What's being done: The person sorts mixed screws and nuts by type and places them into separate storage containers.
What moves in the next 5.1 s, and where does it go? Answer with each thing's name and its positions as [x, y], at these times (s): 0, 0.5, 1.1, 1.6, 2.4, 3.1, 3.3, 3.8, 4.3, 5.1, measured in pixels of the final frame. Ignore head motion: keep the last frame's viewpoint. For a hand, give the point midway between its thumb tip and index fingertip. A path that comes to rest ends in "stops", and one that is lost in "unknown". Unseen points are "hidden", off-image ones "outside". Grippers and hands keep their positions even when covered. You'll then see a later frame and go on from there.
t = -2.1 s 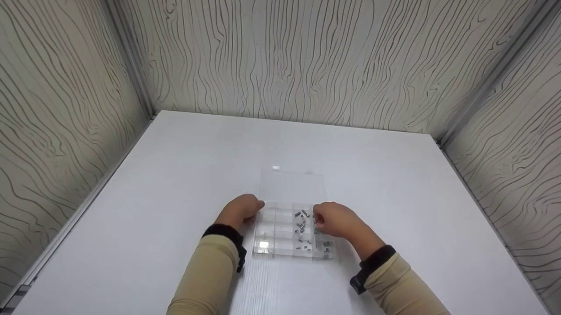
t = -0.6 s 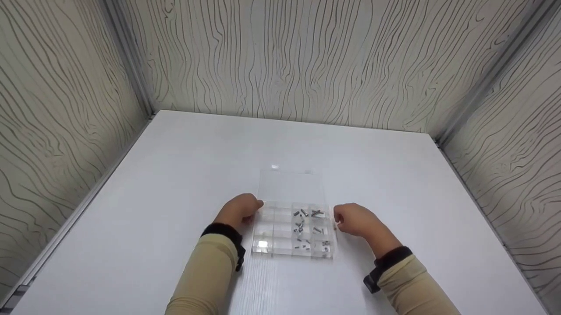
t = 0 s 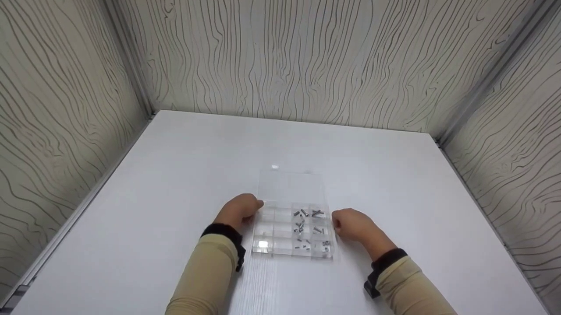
small silver screw: [337, 229] [334, 223] [311, 230] [308, 235] hidden hidden hidden hidden hidden hidden
small silver screw: hidden hidden hidden hidden [351, 228] [351, 228] [351, 228] [350, 228] [349, 228] [324, 225]
right hand: [344, 236] [344, 228] [323, 236] [319, 242] [350, 223] [356, 231] [356, 231] [361, 236] [358, 235] [335, 232]

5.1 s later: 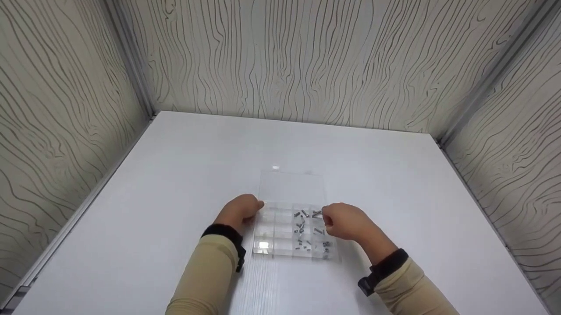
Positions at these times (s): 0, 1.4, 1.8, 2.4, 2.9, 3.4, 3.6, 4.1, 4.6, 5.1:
small silver screw: [344, 218] [344, 218] [344, 218] [344, 218] [343, 217] [334, 214] [327, 220] [310, 235] hidden hidden
right hand: [336, 233] [334, 226] [347, 220] [350, 226] [351, 226] [342, 222] [335, 228] [321, 242] [324, 240] [355, 228]

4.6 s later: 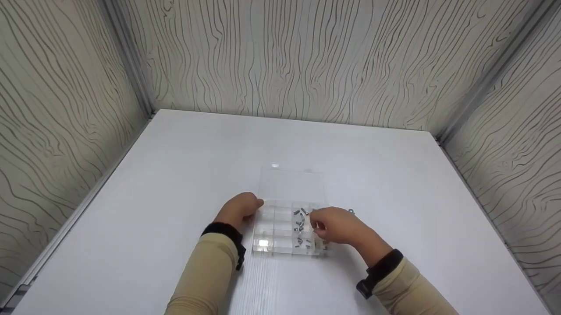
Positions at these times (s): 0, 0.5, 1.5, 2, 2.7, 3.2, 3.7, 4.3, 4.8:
small metal nut: hidden hidden hidden [343, 222] [327, 234] hidden hidden hidden hidden
small metal nut: hidden hidden [347, 216] hidden hidden hidden [347, 216] [345, 218] [335, 219]
right hand: [324, 237] [354, 226] [362, 234] [350, 231] [336, 242] [349, 221] [355, 225] [354, 226] [340, 229]

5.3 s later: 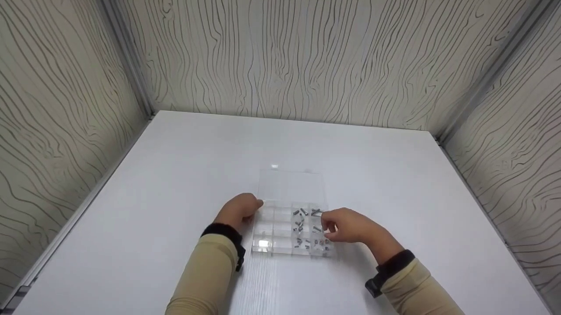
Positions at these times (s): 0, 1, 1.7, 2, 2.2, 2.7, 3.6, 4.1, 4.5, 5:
small silver screw: hidden [347, 215] [347, 215] [346, 217] [345, 219] [324, 219] hidden hidden hidden hidden
right hand: [333, 240] [355, 224] [355, 223] [355, 226] [354, 227] [332, 227] [323, 232] [356, 216] [367, 226] [365, 226]

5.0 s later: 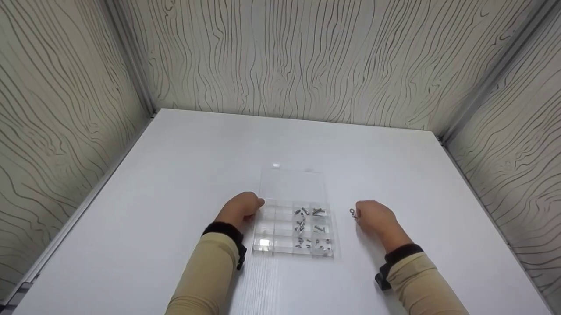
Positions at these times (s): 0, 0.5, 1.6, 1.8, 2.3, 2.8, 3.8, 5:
long silver screw: [356, 218] [340, 210] [321, 227] stops
small metal nut: [353, 214] [353, 214] [353, 214] [353, 214] [353, 214] [353, 215] [315, 229] hidden
right hand: [366, 226] [351, 220] [334, 225] [343, 219] [360, 220] [361, 223] [323, 238] [344, 221]

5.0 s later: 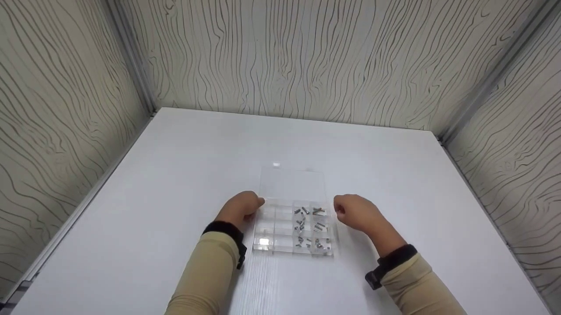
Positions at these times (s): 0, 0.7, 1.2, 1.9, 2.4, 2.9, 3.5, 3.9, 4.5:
small metal nut: hidden [359, 217] [357, 218] [336, 223] [327, 237] hidden hidden hidden hidden
right hand: [345, 221] [366, 229] [365, 228] [344, 231] [335, 243] [345, 222] [360, 215] [359, 220] [366, 223]

